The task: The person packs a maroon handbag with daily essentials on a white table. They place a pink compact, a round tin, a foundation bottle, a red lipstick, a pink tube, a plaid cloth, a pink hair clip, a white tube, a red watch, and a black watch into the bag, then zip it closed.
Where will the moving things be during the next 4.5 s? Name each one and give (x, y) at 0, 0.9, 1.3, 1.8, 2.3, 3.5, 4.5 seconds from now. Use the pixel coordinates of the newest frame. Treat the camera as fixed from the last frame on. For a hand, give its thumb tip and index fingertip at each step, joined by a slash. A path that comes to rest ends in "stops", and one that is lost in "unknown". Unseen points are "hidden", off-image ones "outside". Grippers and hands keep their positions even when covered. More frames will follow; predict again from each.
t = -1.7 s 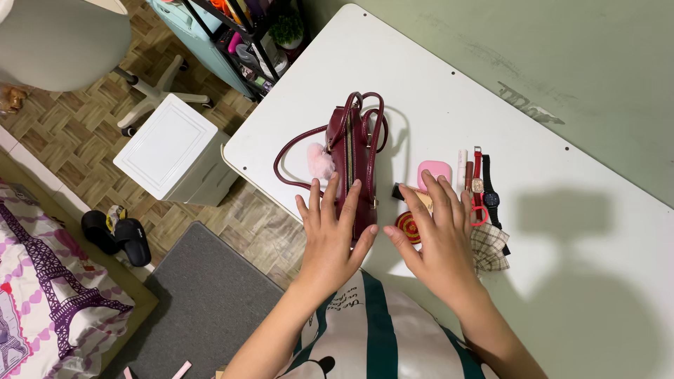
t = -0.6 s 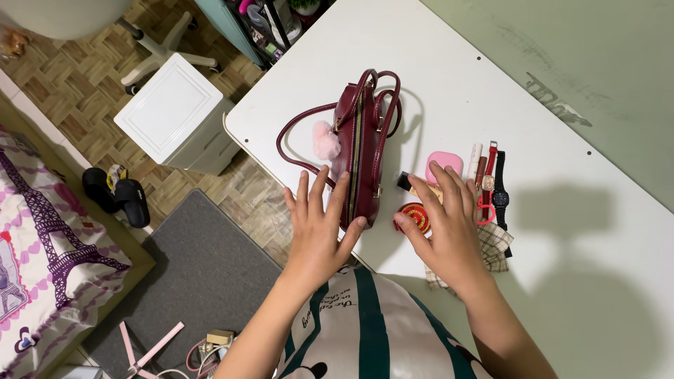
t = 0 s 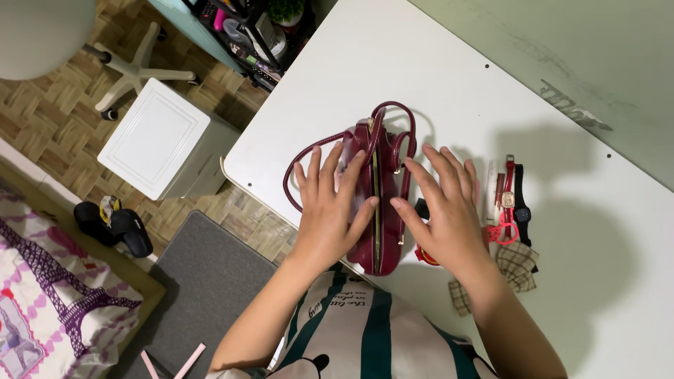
maroon handbag: (375, 196) (375, 196) (367, 209) (367, 209) (367, 213) (372, 208) (377, 205)
left hand: (375, 202)/(359, 155) (318, 184)/(332, 148) (373, 198)/(355, 147) (362, 182)/(358, 146) (353, 178)/(371, 153) (362, 212)/(354, 173) (325, 214)/(344, 180)
right hand: (396, 203)/(408, 162) (394, 170)/(394, 142) (374, 150)/(374, 136) (372, 155)/(377, 154) (371, 200)/(377, 200) (383, 284)/(384, 278) (421, 230)/(410, 216)

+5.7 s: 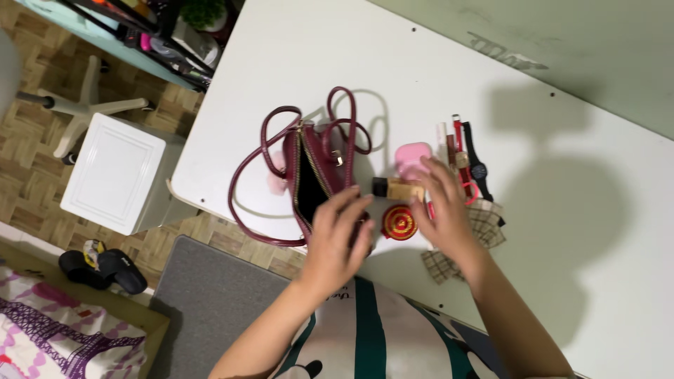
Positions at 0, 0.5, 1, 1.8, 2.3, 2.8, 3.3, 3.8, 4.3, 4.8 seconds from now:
pink square compact: (413, 159) (411, 163) (428, 175) (349, 224) (340, 213) hidden hidden hidden hidden hidden
left hand: (371, 226)/(366, 196) (414, 196)/(397, 163) (427, 198)/(397, 158) (316, 226)/(321, 206) (308, 231)/(321, 217) (311, 225)/(321, 216) (319, 227)/(322, 210) (397, 271)/(408, 239) (387, 249)/(392, 210) (409, 245)/(391, 199)
right hand: (413, 198)/(415, 170) (419, 185)/(412, 144) (430, 202)/(430, 151) (374, 250)/(350, 216) (356, 234)/(346, 207) (360, 223)/(363, 219) (347, 230)/(341, 219) (414, 240)/(409, 206) (406, 242)/(400, 207) (409, 244)/(408, 206)

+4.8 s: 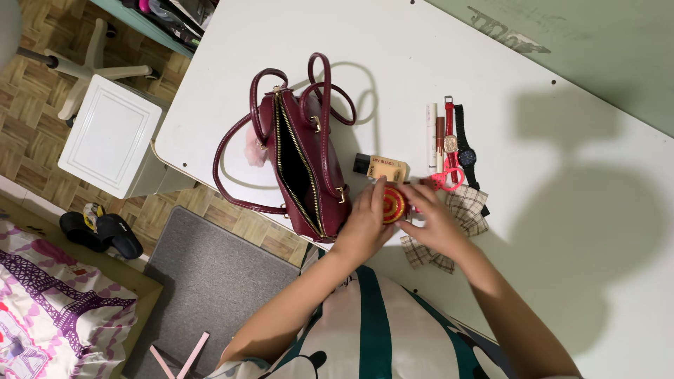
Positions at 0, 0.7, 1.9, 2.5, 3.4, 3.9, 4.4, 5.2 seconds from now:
maroon handbag: (302, 165) (302, 165) (316, 167) (315, 165) (303, 164) stops
round red and gold tin: (389, 204) (354, 211) (336, 181) (326, 170) hidden hidden hidden hidden
beige foundation bottle with black cap: (382, 167) (382, 167) (382, 167) (382, 167) (382, 167) (376, 171) (385, 201) (396, 177)
left hand: (397, 226)/(380, 176) (353, 255)/(315, 183) (287, 200)/(288, 192) (286, 200)/(289, 189) (388, 225)/(389, 188) (403, 221)/(376, 176) (394, 208)/(362, 172) (386, 207)/(390, 161)
right hand: (397, 225)/(399, 185) (370, 236)/(364, 178) (339, 187)/(339, 166) (327, 183)/(331, 173) (419, 177)/(421, 158) (387, 194)/(384, 166) (391, 189)/(395, 173) (406, 187)/(400, 171)

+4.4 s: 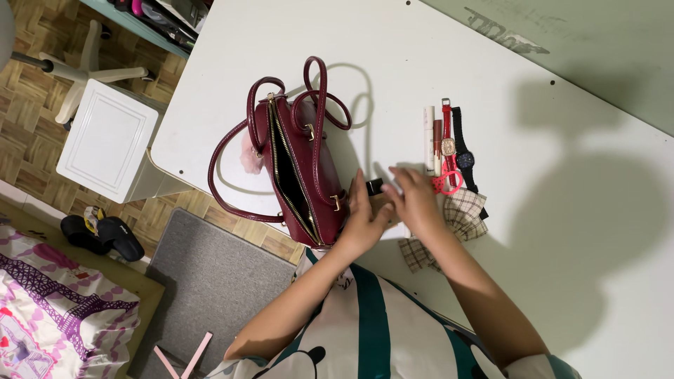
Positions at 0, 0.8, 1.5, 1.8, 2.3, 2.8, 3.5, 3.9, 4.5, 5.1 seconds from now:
maroon handbag: (300, 171) (300, 171) (300, 171) (301, 166) (303, 167) (314, 166) (308, 167) (298, 168) stops
beige foundation bottle with black cap: (381, 200) (392, 177) (343, 194) (320, 188) (302, 177) (292, 172) stops
left hand: (391, 207)/(358, 171) (382, 207)/(386, 161) (342, 203)/(328, 157) (296, 183)/(287, 153) (277, 187)/(277, 152) (273, 186)/(273, 156) (286, 184)/(274, 154) (377, 223)/(383, 196) (410, 231)/(405, 197) (403, 238)/(395, 197)
right hand: (387, 188)/(392, 172) (402, 186)/(396, 170) (361, 207)/(360, 165) (331, 194)/(331, 156) (311, 192)/(311, 164) (316, 182)/(314, 162) (406, 190)/(403, 170) (424, 205)/(433, 200) (413, 222)/(414, 222) (407, 219)/(400, 201)

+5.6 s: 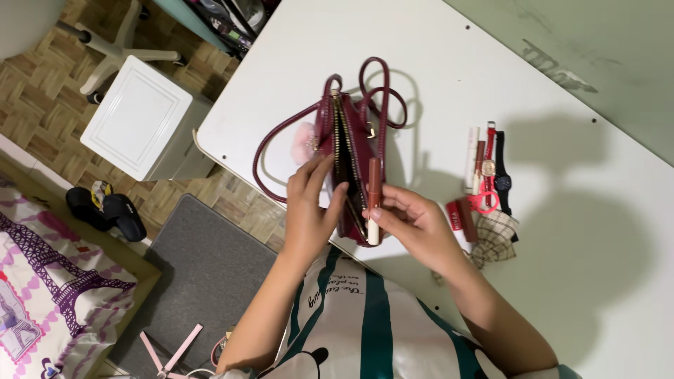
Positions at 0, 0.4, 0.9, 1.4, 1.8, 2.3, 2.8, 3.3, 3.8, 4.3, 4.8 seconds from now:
slim brown and white lipstick: (374, 201) (358, 184) (363, 162) (354, 174) hidden hidden hidden hidden hidden hidden hidden
red lip balm with white base: (455, 219) (455, 219) (455, 219) (455, 219) (455, 219) (455, 219) (439, 217) (451, 220) (381, 210) (345, 185) hidden
left hand: (344, 187)/(331, 156) (342, 184)/(339, 154) (316, 186)/(319, 162) (315, 187)/(318, 164) (332, 184)/(330, 159) (413, 231)/(424, 210) (416, 231)/(427, 207) (442, 261)/(434, 195) (383, 241)/(373, 180) (357, 221)/(345, 161) (338, 205)/(328, 167)
right hand: (377, 215)/(370, 189) (356, 194)/(360, 166) (365, 177)/(367, 151) (370, 174)/(375, 149) (366, 201)/(362, 173) (445, 218)/(452, 205) (430, 226)/(437, 204) (438, 231)/(439, 203) (385, 229)/(384, 185) (355, 206)/(361, 169) (359, 200)/(368, 165)

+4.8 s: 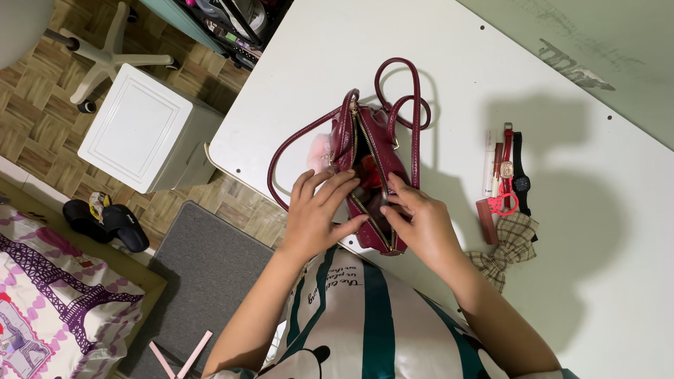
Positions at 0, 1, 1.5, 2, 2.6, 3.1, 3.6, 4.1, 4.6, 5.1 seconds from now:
dusty pink rectangular tube: (487, 221) (487, 221) (467, 221) (459, 226) (399, 212) (371, 194) (372, 181) hidden hidden hidden
beige plaid cloth bow: (503, 251) (503, 251) (503, 251) (503, 251) (503, 251) (503, 251) (503, 251) (503, 251) (503, 251) (485, 260)
left hand: (366, 217)/(355, 180) (440, 251)/(458, 225) (447, 254)/(460, 212) (462, 261)/(460, 204) (405, 243)/(368, 184) (360, 203)/(353, 168) (351, 206)/(349, 170) (360, 205)/(355, 169) (389, 227)/(389, 199) (463, 281)/(466, 239)
right hand: (385, 210)/(392, 174) (485, 214)/(493, 200) (460, 228)/(469, 207) (454, 238)/(457, 207) (406, 233)/(406, 189) (373, 207)/(380, 164) (372, 201)/(385, 153) (369, 208)/(373, 172) (429, 228)/(427, 207) (496, 261)/(476, 243)

